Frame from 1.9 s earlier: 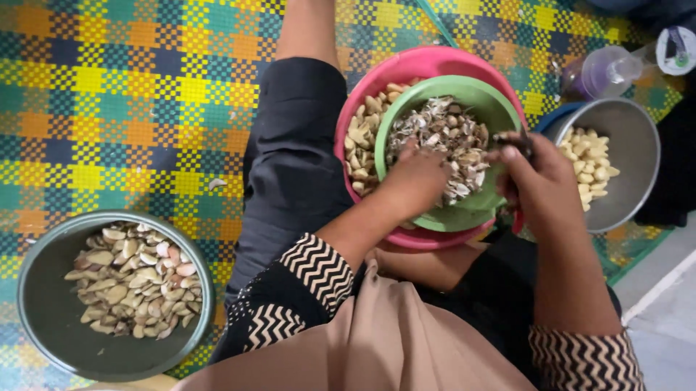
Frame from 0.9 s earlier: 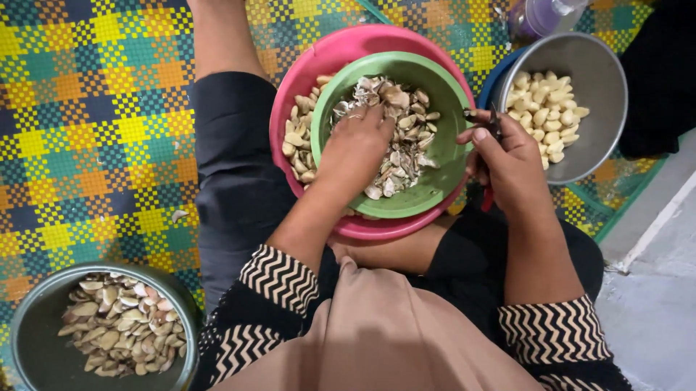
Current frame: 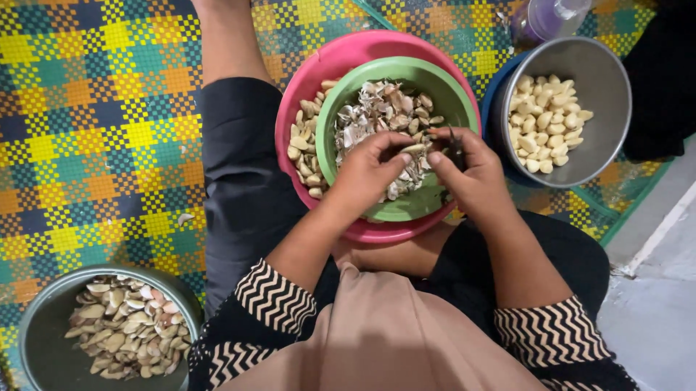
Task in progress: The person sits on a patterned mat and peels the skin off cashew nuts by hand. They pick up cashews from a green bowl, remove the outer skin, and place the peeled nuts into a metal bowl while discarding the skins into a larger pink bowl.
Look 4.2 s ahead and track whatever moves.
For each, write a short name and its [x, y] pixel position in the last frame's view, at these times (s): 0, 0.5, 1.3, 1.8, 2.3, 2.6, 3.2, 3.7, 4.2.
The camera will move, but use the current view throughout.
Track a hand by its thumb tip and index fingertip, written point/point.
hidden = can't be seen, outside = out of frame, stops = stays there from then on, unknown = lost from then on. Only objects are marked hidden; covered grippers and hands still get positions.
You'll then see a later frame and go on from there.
small knife with red and black handle: [455, 161] [458, 166] [435, 153] [438, 155] [437, 174] [439, 175] [449, 177] [449, 166] [438, 161]
cashew nut: [413, 149] [424, 141] [411, 138] [418, 136] [408, 132] [410, 125] [414, 128] [411, 127] [419, 135]
left hand: [408, 160]/[413, 138] [423, 155]/[429, 124] [415, 137]/[416, 117] [419, 145]/[419, 126] [400, 132]/[406, 121] [396, 126]/[404, 112] [412, 134]/[411, 116] [409, 132]/[409, 115] [415, 138]/[420, 124]
right hand: [430, 157]/[434, 135] [453, 132]/[448, 139] [434, 157]/[433, 120] [432, 154]/[428, 128] [441, 144]/[431, 131] [441, 150]/[430, 133] [449, 150]/[438, 134] [457, 146]/[444, 131] [442, 154]/[435, 131]

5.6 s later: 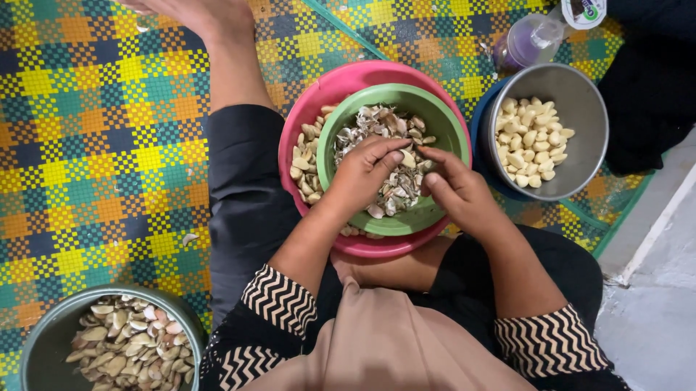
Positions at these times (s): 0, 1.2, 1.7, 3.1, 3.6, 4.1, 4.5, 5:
small knife with red and black handle: [427, 176] [457, 161] hidden [402, 184] [406, 178] [399, 189] [416, 173] [401, 183]
left hand: [401, 155]/[409, 140] [350, 138]/[355, 127] [400, 156]/[402, 156] [385, 173]/[386, 152] [385, 172]/[388, 153] [386, 174]/[394, 158] [394, 184]/[398, 162] [381, 170]/[379, 147]
right hand: [430, 175]/[419, 150] [443, 166]/[447, 149] [437, 183]/[433, 159] [407, 190]/[397, 164] [413, 179]/[401, 163] [407, 186]/[394, 169] [423, 172]/[414, 155] [404, 191]/[397, 158]

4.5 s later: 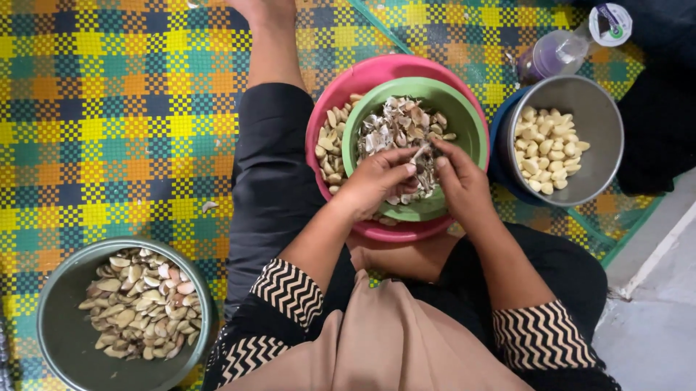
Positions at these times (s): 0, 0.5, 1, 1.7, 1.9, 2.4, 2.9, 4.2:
small knife with red and black handle: [436, 161] [422, 166] [420, 167] [424, 163] [426, 161] [431, 162] [425, 162] [437, 156]
cashew nut: [418, 155] [405, 149] [405, 149] [408, 153] [410, 151] [405, 153] [408, 154] [397, 150]
left hand: [414, 169]/[419, 149] [402, 155]/[403, 134] [404, 155]/[404, 135] [411, 163]/[406, 141] [410, 161]/[405, 139] [403, 161]/[404, 143] [408, 159]/[405, 141] [400, 155]/[395, 138]
right hand: [442, 161]/[436, 143] [424, 174]/[421, 141] [420, 176]/[417, 147] [422, 169]/[417, 146] [427, 164]/[421, 143] [433, 167]/[428, 144] [433, 165]/[422, 149] [441, 162]/[433, 143]

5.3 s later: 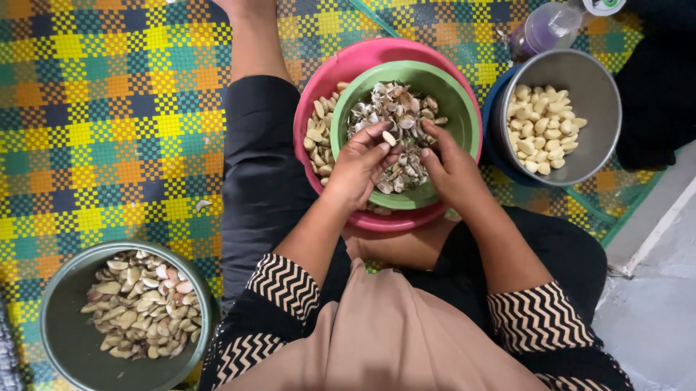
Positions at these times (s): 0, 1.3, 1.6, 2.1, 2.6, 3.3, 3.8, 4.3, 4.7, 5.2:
small knife with red and black handle: [430, 143] [492, 126] [450, 145] [424, 160] [427, 169] [428, 166] [427, 161] [433, 165] [425, 163] [439, 165]
left hand: [388, 146]/[388, 124] [422, 136]/[426, 127] [404, 147]/[400, 133] [406, 151]/[409, 144] [406, 154]/[413, 146] [404, 148]/[408, 137] [400, 144]/[404, 130] [400, 144]/[406, 128] [402, 148]/[398, 130] [393, 146]/[389, 121]
right hand: [423, 150]/[421, 118] [491, 132]/[488, 111] [450, 152]/[443, 126] [427, 169]/[423, 140] [434, 166]/[422, 144] [433, 162]/[420, 141] [429, 168]/[425, 140] [440, 163]/[433, 139] [428, 170]/[423, 143] [442, 162]/[435, 136]

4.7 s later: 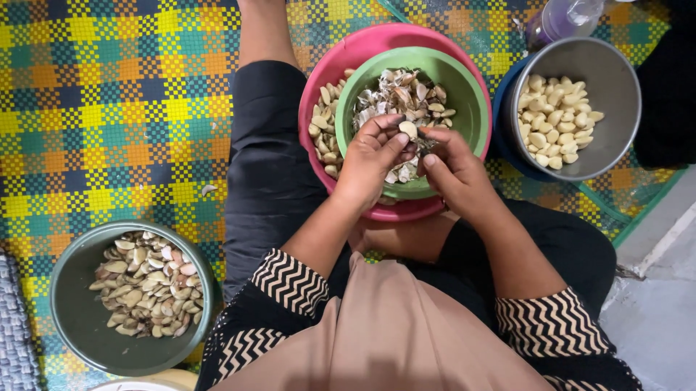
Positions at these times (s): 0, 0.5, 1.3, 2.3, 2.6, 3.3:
small knife with red and black handle: [426, 152] [440, 155] [438, 151] [431, 153] [436, 161] [441, 174]
left hand: [403, 137]/[400, 118] [394, 133]/[391, 108] [398, 138]/[405, 120] [402, 140]/[410, 137] [390, 137]/[398, 135] [398, 141]/[407, 143]
right hand: [429, 159]/[425, 131] [444, 152]/[438, 125] [446, 145]/[437, 121] [440, 151]/[428, 131] [442, 158]/[429, 132] [438, 164]/[420, 143]

